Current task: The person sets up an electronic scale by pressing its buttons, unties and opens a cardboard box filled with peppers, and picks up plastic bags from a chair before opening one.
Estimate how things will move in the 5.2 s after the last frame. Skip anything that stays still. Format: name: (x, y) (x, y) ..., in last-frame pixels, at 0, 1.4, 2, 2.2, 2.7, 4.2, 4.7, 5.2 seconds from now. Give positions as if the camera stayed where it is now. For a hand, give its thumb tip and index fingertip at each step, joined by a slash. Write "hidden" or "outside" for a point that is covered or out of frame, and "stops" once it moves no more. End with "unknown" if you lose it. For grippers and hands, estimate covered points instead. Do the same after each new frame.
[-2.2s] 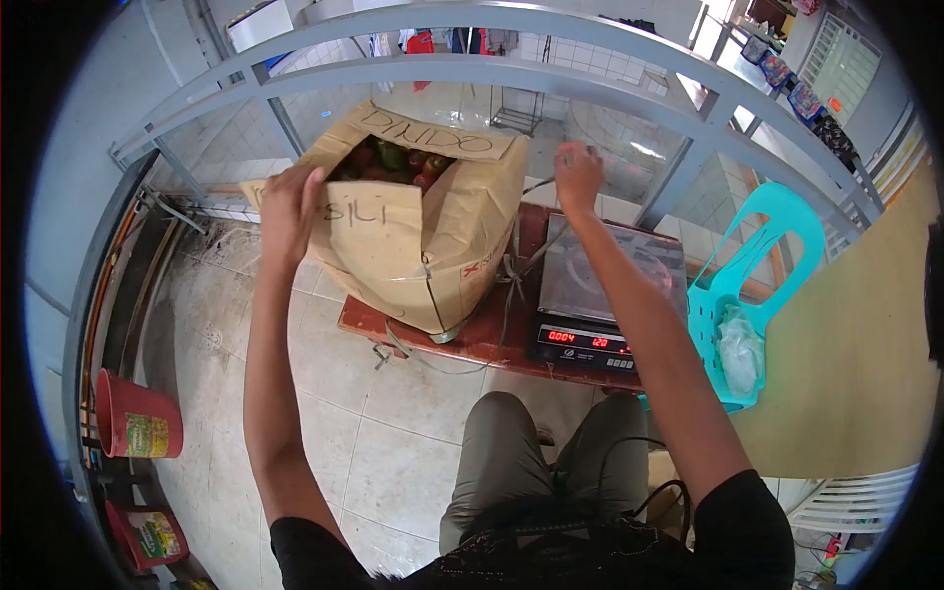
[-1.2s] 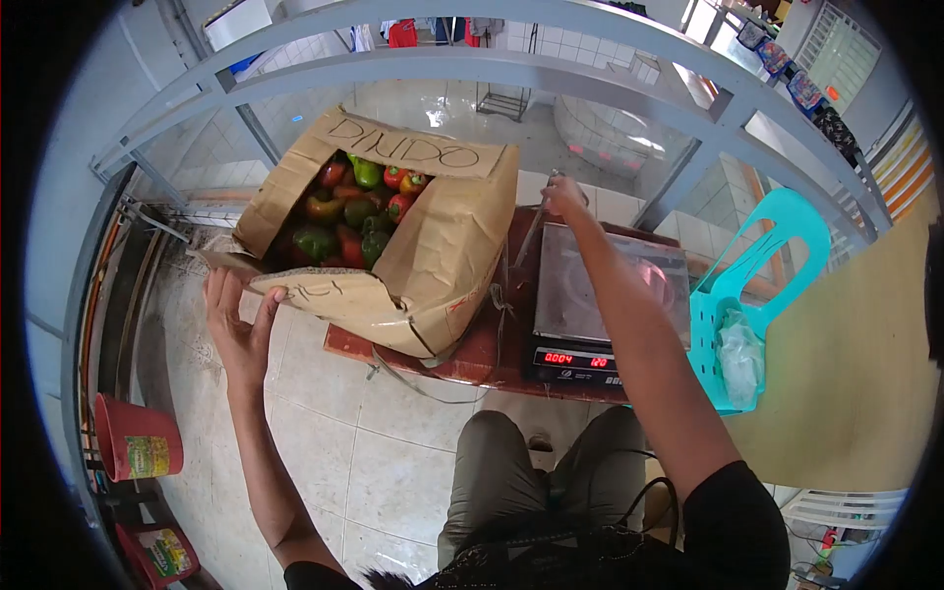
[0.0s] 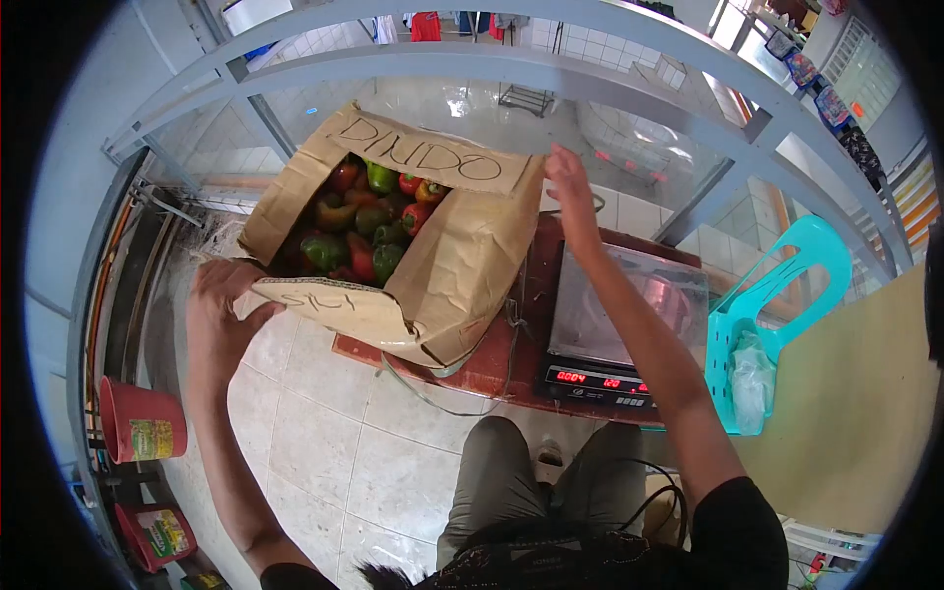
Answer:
cardboard box of peppers: (391, 236) (372, 261) (383, 245) (382, 250) (392, 234) (397, 224) (396, 236) (399, 235)
left hand: (275, 309)/(259, 280) (323, 401)/(311, 380) (300, 281)/(287, 249) (298, 279)/(267, 234) (254, 235)/(233, 191) (274, 133)/(279, 147) (284, 132)/(272, 102) (354, 125)/(353, 107)
right hand: (547, 168)/(556, 147) (416, 186)/(426, 176) (365, 319)/(387, 306) (395, 305)/(423, 286) (515, 307)/(501, 265) (452, 80)/(446, 52) (412, 126)/(427, 120) (448, 134)/(458, 126)

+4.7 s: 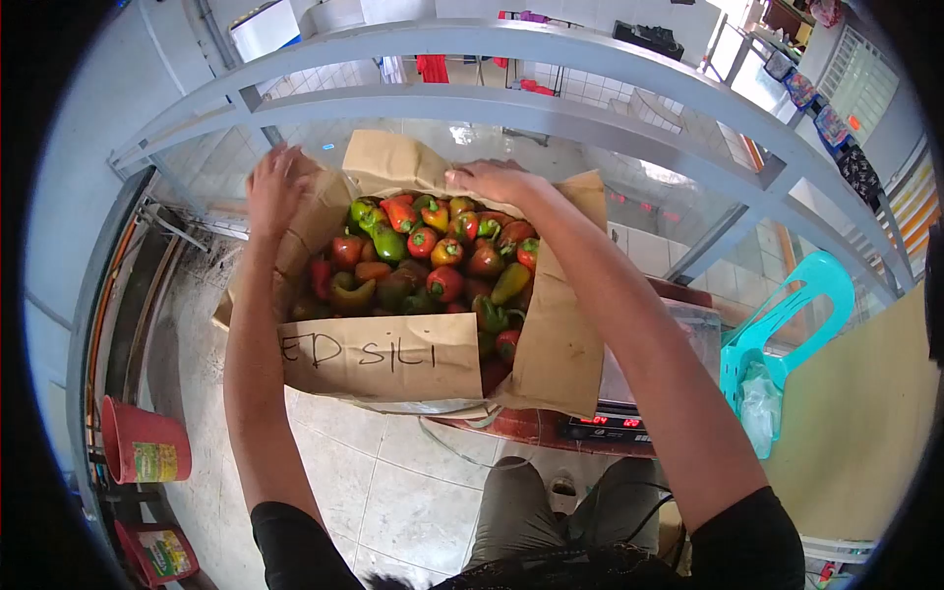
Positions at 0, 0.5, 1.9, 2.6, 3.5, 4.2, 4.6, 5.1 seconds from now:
cardboard box of peppers: (417, 280) (418, 278) (392, 264) (400, 256) stops
twine: (465, 425) (465, 425) (465, 425) (465, 425) (524, 386) (504, 427) (531, 442) (464, 423)
left hand: (308, 176)/(296, 143) (382, 172)/(381, 152) (360, 412)/(348, 400) (567, 364)/(578, 343) (524, 400)/(521, 382) (493, 472)/(494, 462) (522, 472)/(522, 458) (438, 454)/(435, 450)
right hand: (444, 178)/(456, 169) (480, 186)/(488, 178) (539, 292)/(567, 253) (729, 412)/(721, 375) (758, 481)/(754, 469) (733, 494)/(731, 483) (725, 491)/(723, 481) (719, 499)/(717, 491)

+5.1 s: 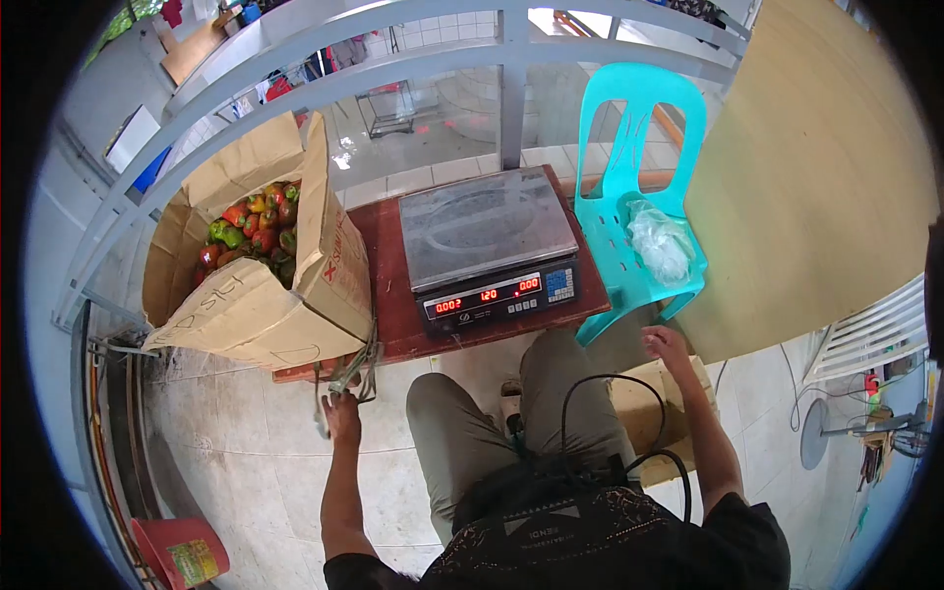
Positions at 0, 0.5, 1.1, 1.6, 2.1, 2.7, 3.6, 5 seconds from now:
twine: (358, 364) (381, 345) stops
crumpled translucent plastic bag: (659, 242) (659, 242) (659, 242) (659, 242) (659, 242) (637, 237) (662, 242) (662, 242)
light wooden table: (811, 177) (811, 177) (811, 177) (811, 177) (811, 177) (811, 177) (811, 177) (828, 235)
left hand: (353, 404)/(350, 401) (367, 408)/(373, 397) (295, 410)/(297, 399) (210, 305)/(210, 303) (219, 324)/(214, 309) (218, 325)/(196, 316) (592, 342)/(597, 339) (597, 346)/(602, 343)
right hand: (649, 338)/(643, 332) (596, 322)/(589, 317) (644, 293)/(637, 290) (553, 244)/(544, 242) (670, 277)/(705, 255) (662, 253)/(665, 237) (750, 358)/(768, 364) (759, 364)/(765, 355)

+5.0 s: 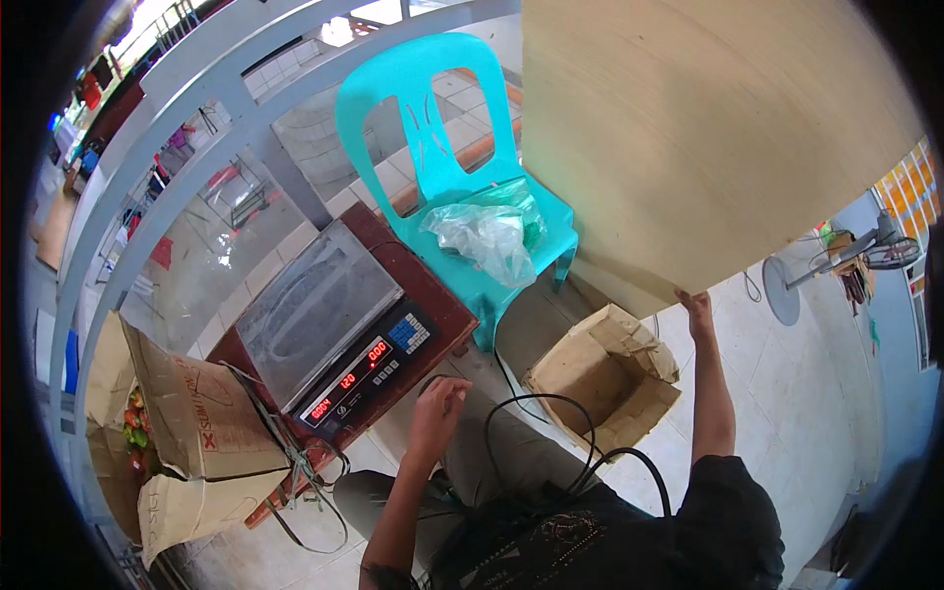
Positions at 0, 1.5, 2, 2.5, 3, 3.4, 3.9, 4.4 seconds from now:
pack of green plastic bags: (509, 206) (509, 206) (509, 206) (509, 206) (509, 206) (525, 184) (508, 136) (400, 111)
crumpled translucent plastic bag: (482, 240) (470, 231) (468, 228) (470, 233) (463, 238) stops
light wooden table: (693, 133) (658, 122) stops
left hand: (461, 394)/(466, 387) (470, 293)/(469, 269) (457, 290)/(460, 267) (440, 309)/(445, 285) (469, 303)/(470, 281) (515, 319)/(507, 296) (335, 448)/(345, 440) (429, 539)/(436, 541)
right hand: (678, 293)/(681, 278) (501, 242)/(508, 232) (477, 243)/(472, 230) (472, 231)/(476, 215) (543, 231)/(544, 223) (552, 173)/(550, 173) (543, 93)/(534, 94) (474, 55)/(440, 67)

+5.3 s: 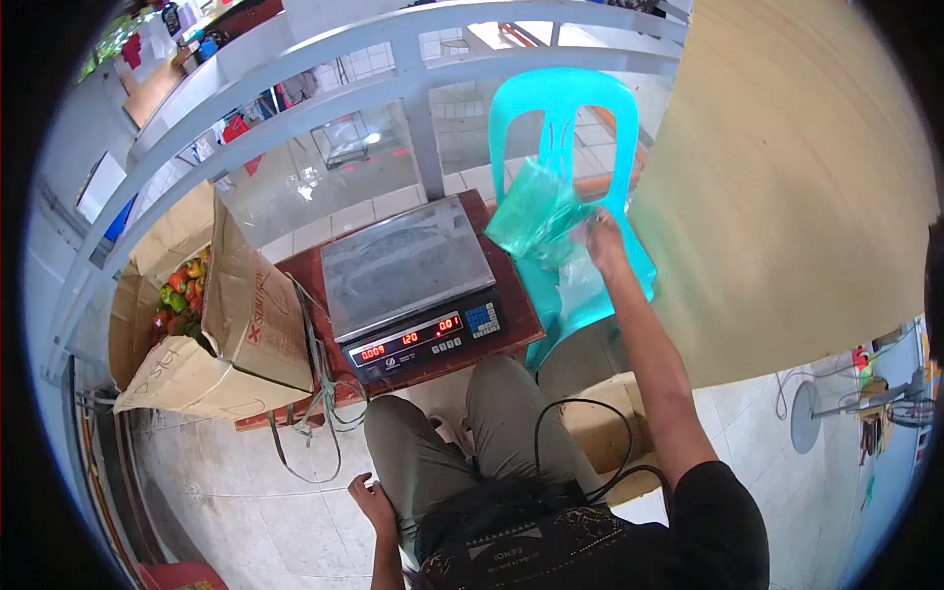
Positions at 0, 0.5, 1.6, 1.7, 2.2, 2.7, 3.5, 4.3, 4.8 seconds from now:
pack of green plastic bags: (540, 215) (553, 271) (548, 255) (549, 259) (552, 260) (567, 249) (563, 262) stops
clear plastic bag: hidden hidden hidden hidden hidden (554, 225) (563, 139) (445, 362) (434, 382)
left hand: (376, 486)/(368, 477) (382, 451)/(371, 442) (383, 448)/(371, 439) (384, 446)/(371, 439) (382, 448)/(371, 441) (383, 448)/(370, 440) (395, 417)/(402, 407) (417, 352)/(422, 352) (400, 367)/(411, 361)
right hand: (584, 214)/(581, 206) (587, 279)/(589, 268) (558, 283)/(558, 276) (556, 295)/(555, 295) (555, 268)/(556, 263) (573, 220)/(575, 220) (613, 66)/(609, 71) (519, 308)/(512, 292) (440, 334)/(449, 344)

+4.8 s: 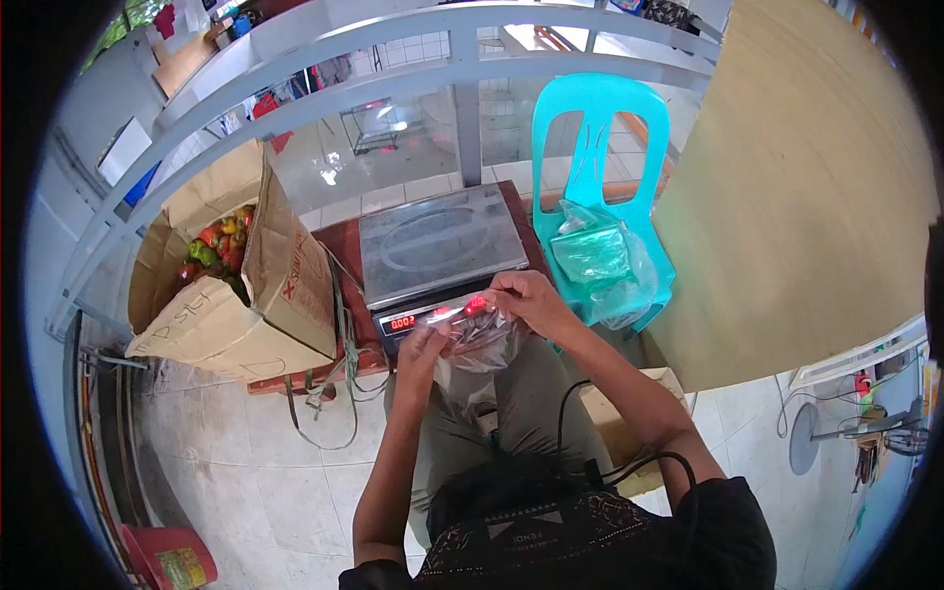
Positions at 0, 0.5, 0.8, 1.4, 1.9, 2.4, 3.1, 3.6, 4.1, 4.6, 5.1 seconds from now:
clear plastic bag: (475, 342) (457, 352) (455, 349) (477, 333) (474, 325) (483, 335) (499, 359) (492, 375) (486, 365) (498, 361) (496, 375)
left hand: (445, 324)/(454, 321) (424, 324)/(433, 333) (417, 323)/(426, 336) (438, 315)/(444, 325) (423, 313)/(432, 329) (476, 323)/(467, 337) (459, 337)/(468, 344) (473, 349)/(483, 354) (459, 345)/(472, 351) (444, 338)/(460, 358) (474, 390)/(457, 391)
right hand: (487, 295)/(493, 307) (465, 317)/(476, 325) (461, 315)/(472, 326) (515, 296)/(517, 302) (514, 280)/(516, 299) (481, 328)/(486, 321) (510, 296)/(509, 305) (522, 288)/(516, 302) (529, 292)/(517, 310) (527, 334)/(530, 344) (510, 364)/(520, 357)

